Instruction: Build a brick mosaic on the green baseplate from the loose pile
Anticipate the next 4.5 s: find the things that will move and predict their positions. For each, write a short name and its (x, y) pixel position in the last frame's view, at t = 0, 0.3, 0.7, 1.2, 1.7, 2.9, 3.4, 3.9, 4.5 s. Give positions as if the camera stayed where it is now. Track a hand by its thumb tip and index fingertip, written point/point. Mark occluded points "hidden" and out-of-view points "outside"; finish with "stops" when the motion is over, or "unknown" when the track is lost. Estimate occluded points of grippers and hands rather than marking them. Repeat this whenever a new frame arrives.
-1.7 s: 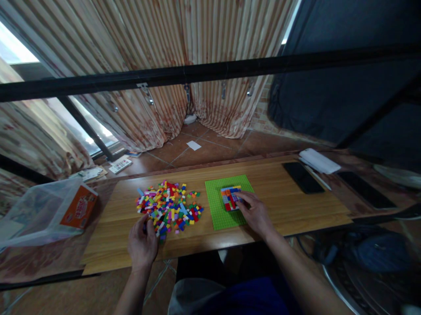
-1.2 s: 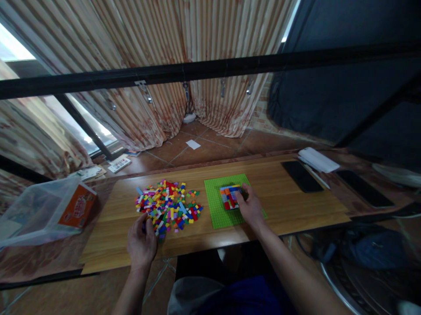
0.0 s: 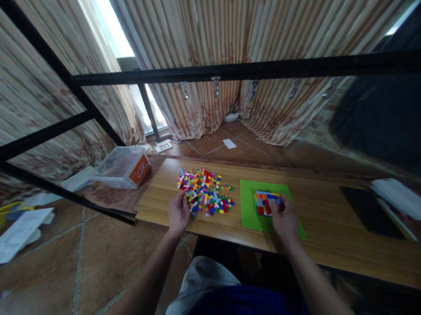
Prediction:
small orange brick: hidden hidden hidden hidden hidden (212, 176) (231, 195) (286, 214) (273, 210)
left hand: (186, 198)/(187, 192) (184, 198)/(187, 192) (180, 197)/(182, 192) (172, 197)/(176, 192) (174, 197)/(178, 192) (183, 196)/(184, 192) stops
right hand: (271, 200)/(278, 194) (274, 201)/(281, 196) (224, 216)/(218, 208) (200, 222)/(195, 215) (197, 223)/(192, 214) (212, 180)/(210, 182) (234, 193)/(230, 193) (289, 216)/(286, 215) (276, 212)/(272, 208)

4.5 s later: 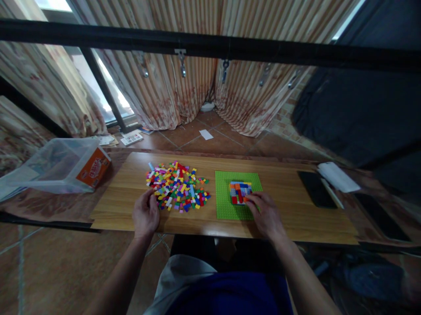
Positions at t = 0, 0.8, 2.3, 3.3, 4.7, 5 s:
right hand: (248, 202)/(244, 198) (250, 193)/(253, 187) (222, 217)/(217, 213) (207, 203)/(203, 202) (180, 196)/(180, 196) (179, 194)/(178, 196)

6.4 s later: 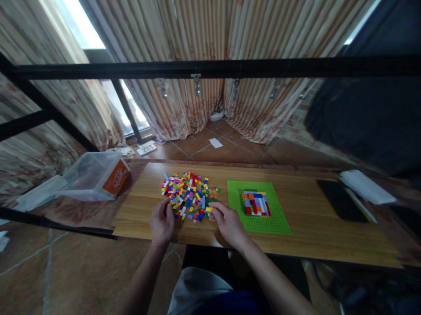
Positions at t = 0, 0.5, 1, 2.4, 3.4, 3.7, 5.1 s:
long yellow brick: (209, 209) (266, 215) (264, 211) (263, 215) stops
left hand: (171, 206)/(171, 200) (171, 205)/(171, 199) (172, 204)/(171, 199) (172, 205)/(172, 199) (172, 206)/(172, 200) (172, 206)/(173, 200) (162, 207)/(163, 198)
right hand: (214, 209)/(207, 207) (272, 218)/(266, 214) (266, 212)/(263, 211) (249, 233)/(245, 230) (213, 228)/(208, 228) (215, 217)/(210, 215) (193, 204)/(191, 202)

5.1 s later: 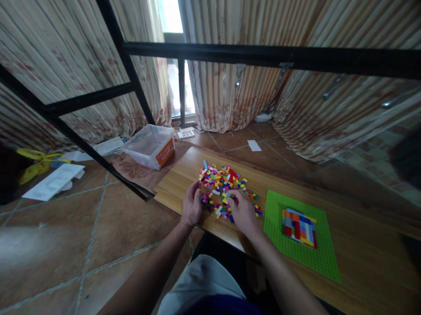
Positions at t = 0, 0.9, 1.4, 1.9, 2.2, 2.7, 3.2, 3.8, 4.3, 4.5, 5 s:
small pink brick: hidden (244, 203) (252, 209) (228, 189) hidden hidden hidden hidden hidden hidden hidden
small toy brick: hidden hidden hidden hidden hidden hidden hidden hidden hidden (228, 181) (324, 226)
right hand: (228, 197)/(225, 194) (248, 201)/(244, 196) (254, 194)/(250, 199) (229, 180)/(227, 183) (228, 183)/(223, 184) (226, 186)/(222, 186) (214, 186)/(214, 187) (220, 187)/(217, 188) (221, 187)/(218, 186) (229, 187)/(226, 187) (326, 224)/(319, 221)

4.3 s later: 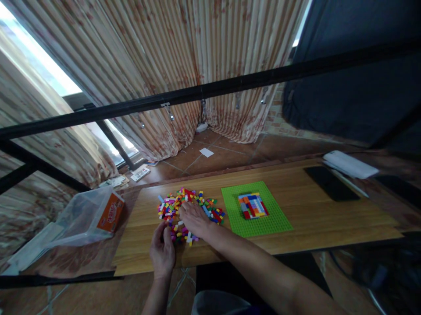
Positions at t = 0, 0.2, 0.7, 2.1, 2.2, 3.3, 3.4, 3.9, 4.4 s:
small toy brick: hidden (184, 207) (262, 198) (260, 195) (260, 196) (259, 196) hidden hidden hidden
right hand: (182, 215)/(181, 215) (187, 213)/(185, 213) (261, 197)/(259, 196) (261, 195)/(259, 195) (262, 195)/(259, 195) (259, 195)/(260, 198) (263, 192)/(262, 198) (265, 210)/(261, 212) (226, 240)/(220, 240)

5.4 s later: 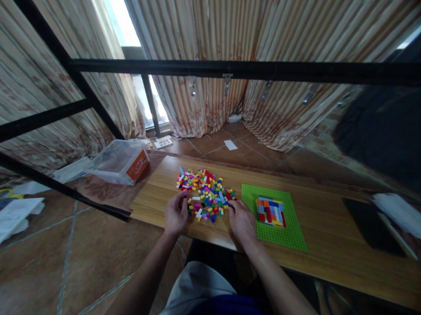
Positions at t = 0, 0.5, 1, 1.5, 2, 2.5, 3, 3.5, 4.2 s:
small red brick: hidden hidden hidden (211, 176) (209, 182) (223, 188) (293, 216) (284, 210) (281, 210)
right hand: (232, 207)/(227, 204) (222, 200)/(223, 201) (226, 200)/(221, 201) (212, 176)/(212, 175) (209, 183)/(208, 184) (225, 190)/(220, 188) (293, 218)/(287, 216) (287, 212)/(281, 213) (284, 211)/(280, 215)

